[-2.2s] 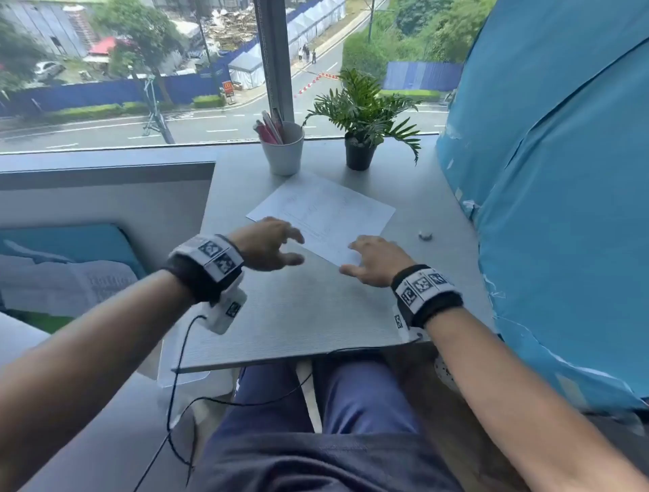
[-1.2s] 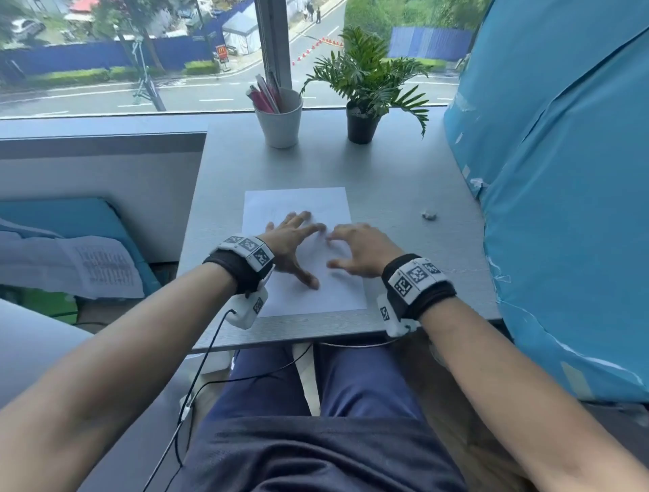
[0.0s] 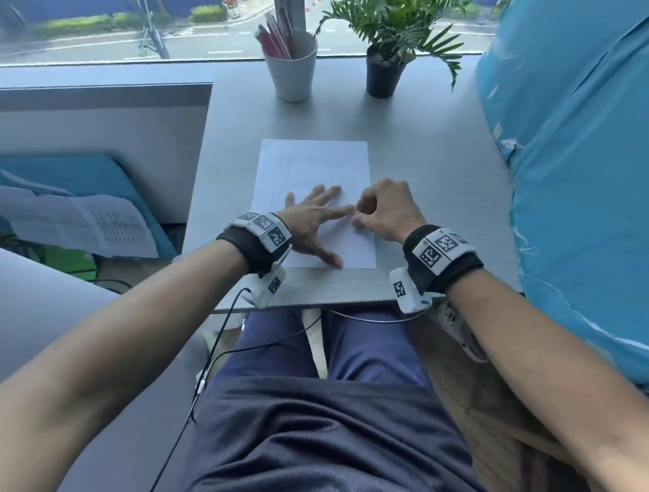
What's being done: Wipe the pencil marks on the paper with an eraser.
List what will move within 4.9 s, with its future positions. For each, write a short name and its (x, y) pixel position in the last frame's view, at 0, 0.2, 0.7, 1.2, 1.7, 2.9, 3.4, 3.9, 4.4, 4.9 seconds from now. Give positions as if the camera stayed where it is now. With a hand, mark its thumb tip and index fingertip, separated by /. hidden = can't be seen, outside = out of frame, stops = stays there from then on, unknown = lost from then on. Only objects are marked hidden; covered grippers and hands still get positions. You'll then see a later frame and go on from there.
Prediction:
white paper sheet with pencil marks: (312, 201) (307, 193) (306, 193) (302, 194) (291, 209) stops
small white eraser: (369, 217) (354, 224) (350, 224) (349, 228) hidden (335, 227) hidden hidden hidden hidden
left hand: (343, 265)/(353, 204) (347, 256)/(353, 196) (348, 256)/(355, 199) (354, 256)/(356, 196) (333, 258)/(352, 193) (338, 256)/(351, 191) stops
right hand: (352, 220)/(357, 214) (352, 230)/(357, 224) (348, 228)/(354, 227) (345, 232)/(352, 230) (355, 206)/(363, 204) (349, 203)/(355, 205) (344, 213)/(351, 211) (348, 219)/(352, 216) (347, 217)/(353, 213) (359, 202)/(369, 199)

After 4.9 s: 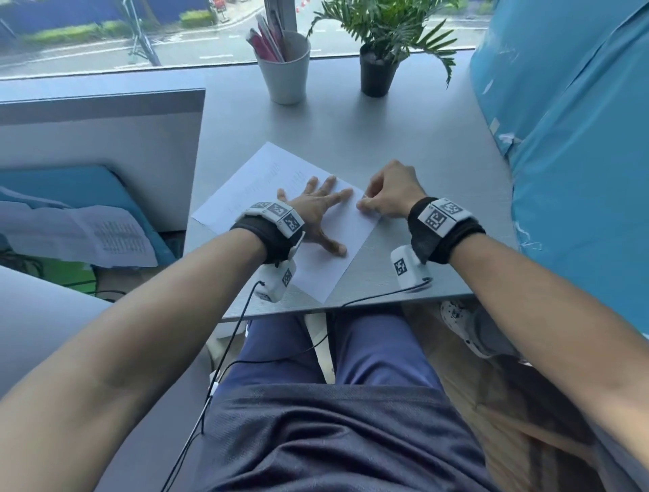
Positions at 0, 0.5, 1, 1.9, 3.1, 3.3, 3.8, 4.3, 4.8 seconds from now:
left hand: (345, 258)/(350, 190) (329, 278)/(346, 201) (331, 278)/(348, 201) (330, 279)/(346, 202) (329, 279)/(342, 197) (332, 270)/(340, 191) (327, 287)/(334, 202) stops
right hand: (359, 203)/(369, 200) (344, 220)/(351, 219) (345, 222)/(353, 221) (329, 241)/(336, 236) (341, 207)/(349, 204) (342, 203)/(350, 200) (330, 219)/(335, 219) (328, 227)/(334, 227) (329, 233)/(337, 232)

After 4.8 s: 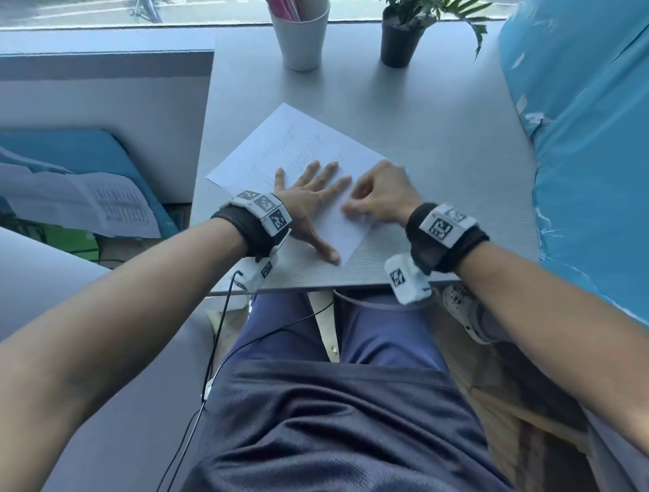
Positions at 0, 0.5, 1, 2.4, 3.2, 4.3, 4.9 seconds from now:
white paper sheet with pencil marks: (308, 180) (309, 179) (309, 180) (301, 217) stops
left hand: (339, 265)/(348, 175) (339, 263)/(348, 176) (340, 264)/(348, 175) (336, 248)/(353, 173) (333, 252)/(352, 173) stops
right hand: (342, 209)/(350, 208) (342, 216)/(351, 214) (334, 229)/(344, 224) (355, 181)/(362, 182) (350, 193)/(358, 191) (337, 219)/(344, 216) (342, 201)/(348, 197)

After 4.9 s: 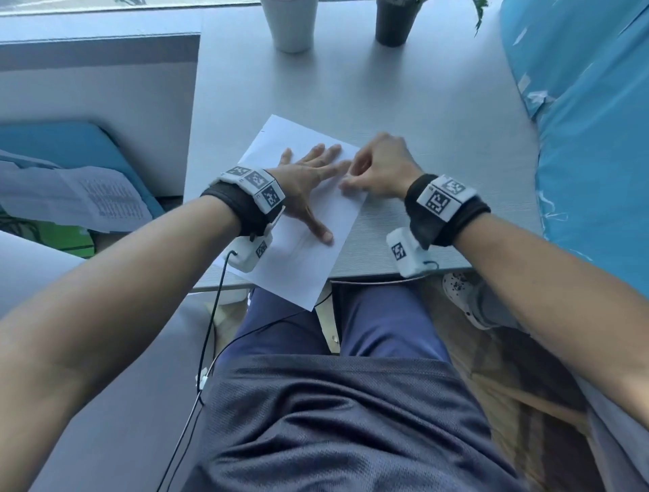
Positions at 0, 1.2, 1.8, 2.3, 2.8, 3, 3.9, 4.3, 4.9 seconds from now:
left hand: (332, 244)/(350, 161) (329, 243)/(345, 153) (329, 244)/(343, 155) (329, 246)/(344, 155) (329, 248)/(346, 155) (327, 246)/(344, 155) (328, 249)/(336, 149) stops
right hand: (339, 190)/(345, 185) (330, 195)/(334, 194) (342, 170)/(349, 168) (326, 213)/(331, 214) (326, 205)/(331, 207) (344, 164)/(354, 163) (322, 212)/(329, 217) (328, 202)/(338, 205) (340, 173)/(347, 174)

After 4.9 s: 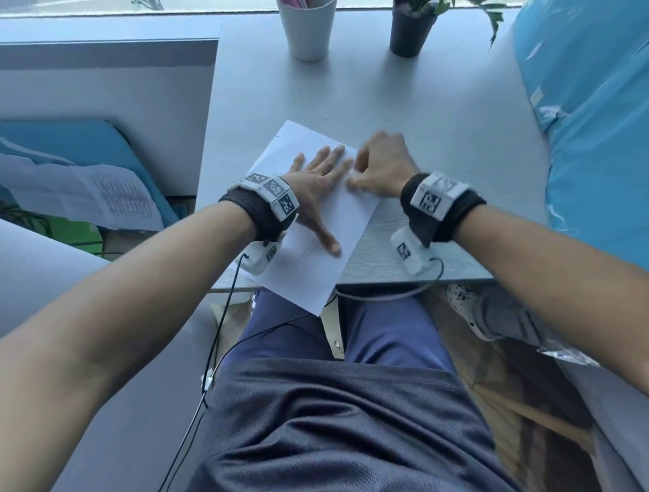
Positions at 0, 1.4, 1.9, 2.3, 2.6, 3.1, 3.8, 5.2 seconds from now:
white paper sheet with pencil marks: (307, 211) (316, 188) stops
small white eraser: hidden (374, 158) hidden hidden hidden (318, 214) (327, 209) hidden
right hand: (351, 180)/(357, 182) (372, 162)/(376, 158) (343, 178)/(349, 178) (333, 187)/(338, 189) (335, 180)/(345, 179) (321, 221)/(327, 220) (328, 214)/(337, 211) (344, 196)/(353, 192)

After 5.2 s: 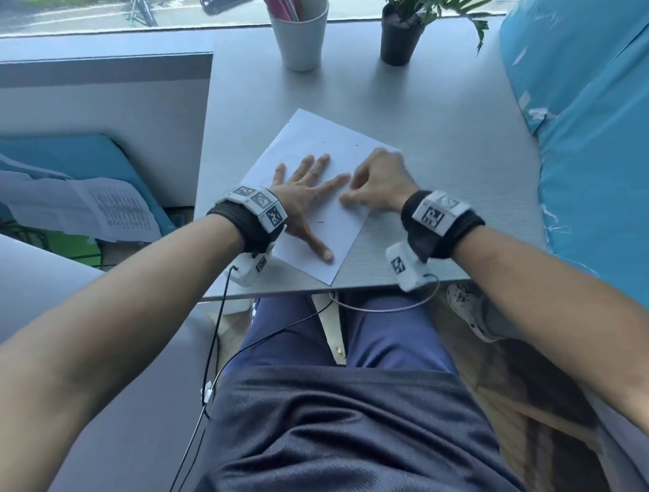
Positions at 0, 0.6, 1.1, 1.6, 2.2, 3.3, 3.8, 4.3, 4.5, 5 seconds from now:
small white eraser: hidden (325, 225) (329, 223) (332, 220) (374, 165) (374, 166) (350, 181) (331, 198) (329, 201) hidden
left hand: (332, 262)/(346, 172) (333, 262)/(346, 171) (335, 261)/(347, 172) (334, 262)/(347, 171) (329, 252)/(344, 175) (345, 203)/(341, 162) (333, 234)/(335, 157) (333, 236)/(325, 153) stops
right hand: (341, 200)/(349, 197) (329, 229)/(337, 230) (354, 184)/(361, 183) (335, 227)/(342, 223) (366, 170)/(376, 168) (366, 167)/(375, 164) (346, 187)/(350, 185) (330, 198)/(334, 196) (329, 203)/(333, 202) (334, 195)/(339, 195)

